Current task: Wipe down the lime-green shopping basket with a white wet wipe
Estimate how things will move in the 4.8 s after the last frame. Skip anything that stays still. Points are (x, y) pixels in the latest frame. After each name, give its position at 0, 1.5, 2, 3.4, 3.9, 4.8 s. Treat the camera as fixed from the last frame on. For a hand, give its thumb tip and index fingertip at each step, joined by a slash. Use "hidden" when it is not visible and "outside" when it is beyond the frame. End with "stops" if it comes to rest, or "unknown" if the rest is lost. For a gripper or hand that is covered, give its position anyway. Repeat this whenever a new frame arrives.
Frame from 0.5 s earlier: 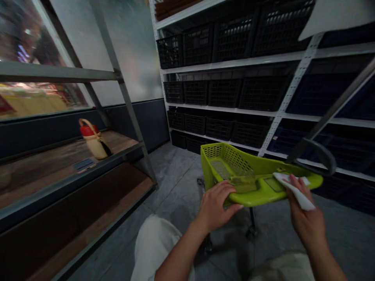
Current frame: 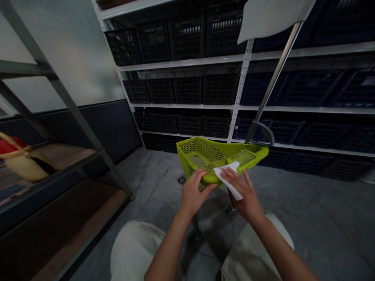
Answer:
white wet wipe: (229, 178) (218, 185) (225, 181) (226, 185) (222, 189) (222, 185)
left hand: (213, 185)/(209, 174) (206, 185)/(205, 174) (209, 185)/(206, 175) (208, 187)/(206, 173) (205, 192)/(208, 177) (204, 194)/(203, 178)
right hand: (234, 189)/(221, 175) (219, 194)/(210, 177) (228, 190)/(219, 173) (226, 193)/(220, 179) (225, 198)/(216, 184) (220, 194)/(216, 178)

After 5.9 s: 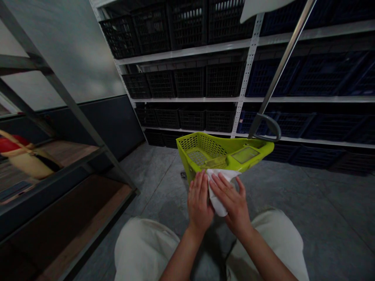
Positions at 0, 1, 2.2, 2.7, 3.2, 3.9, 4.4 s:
white wet wipe: (219, 188) (219, 189) (218, 187) (220, 187) (220, 187) (237, 177) (235, 178)
right hand: (220, 196)/(212, 180) (220, 198)/(212, 180) (219, 198)/(210, 183) (221, 197)/(212, 182) (221, 197)/(213, 182) (233, 186)/(229, 170) (233, 186)/(228, 172)

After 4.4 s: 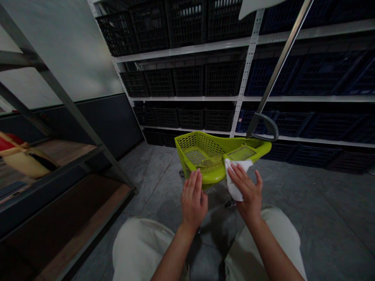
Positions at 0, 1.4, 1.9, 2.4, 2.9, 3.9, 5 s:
white wet wipe: (236, 176) (215, 190) (221, 188) (216, 190) (217, 189) (223, 183) (218, 187)
right hand: (233, 185)/(229, 170) (218, 198)/(205, 183) (220, 196)/(212, 181) (216, 199)/(206, 184) (218, 197)/(208, 181) (221, 191)/(214, 175) (217, 195)/(209, 179)

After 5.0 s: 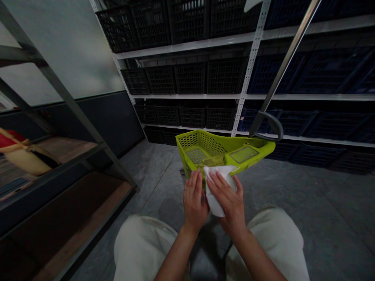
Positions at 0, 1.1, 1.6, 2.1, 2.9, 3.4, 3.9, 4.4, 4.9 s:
white wet wipe: (217, 187) (218, 187) (221, 184) (220, 185) (235, 176) (232, 178) (228, 179) (225, 180) (222, 183)
right hand: (217, 195)/(208, 178) (217, 196)/(208, 180) (221, 192)/(213, 177) (220, 193)/(211, 178) (234, 185)/(227, 170) (229, 187)/(223, 173) (227, 189)/(220, 173) (225, 191)/(217, 176) (223, 193)/(214, 178)

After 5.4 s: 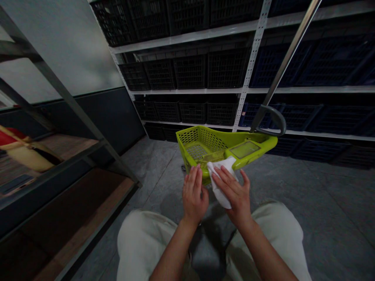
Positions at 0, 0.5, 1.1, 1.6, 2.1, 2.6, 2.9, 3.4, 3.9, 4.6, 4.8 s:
white wet wipe: (221, 180) (220, 182) (223, 178) (221, 181) (217, 183) (214, 182) (236, 170) (240, 169) (236, 169) (231, 174) (217, 181)
right hand: (222, 189)/(213, 174) (220, 192)/(210, 178) (224, 189)/(215, 174) (222, 191)/(212, 176) (216, 193)/(206, 179) (215, 191)/(206, 176) (231, 179)/(226, 164) (237, 177)/(232, 162) (234, 177)/(229, 162) (227, 183)/(222, 166) (217, 192)/(207, 177)

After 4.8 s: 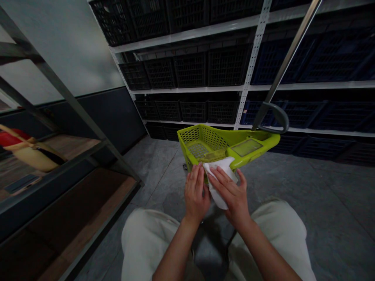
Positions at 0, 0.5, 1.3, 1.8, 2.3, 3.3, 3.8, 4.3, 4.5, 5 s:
white wet wipe: (219, 180) (218, 183) (237, 169) (239, 170) (236, 169) (233, 170) (231, 173) (222, 178) (225, 176) (222, 178)
right hand: (219, 190)/(209, 176) (219, 193)/(207, 179) (233, 179)/(227, 163) (234, 178)/(229, 163) (232, 178)/(226, 162) (230, 179)/(224, 162) (229, 183)/(222, 166) (221, 187)/(214, 171) (225, 185)/(217, 171) (223, 187)/(214, 174)

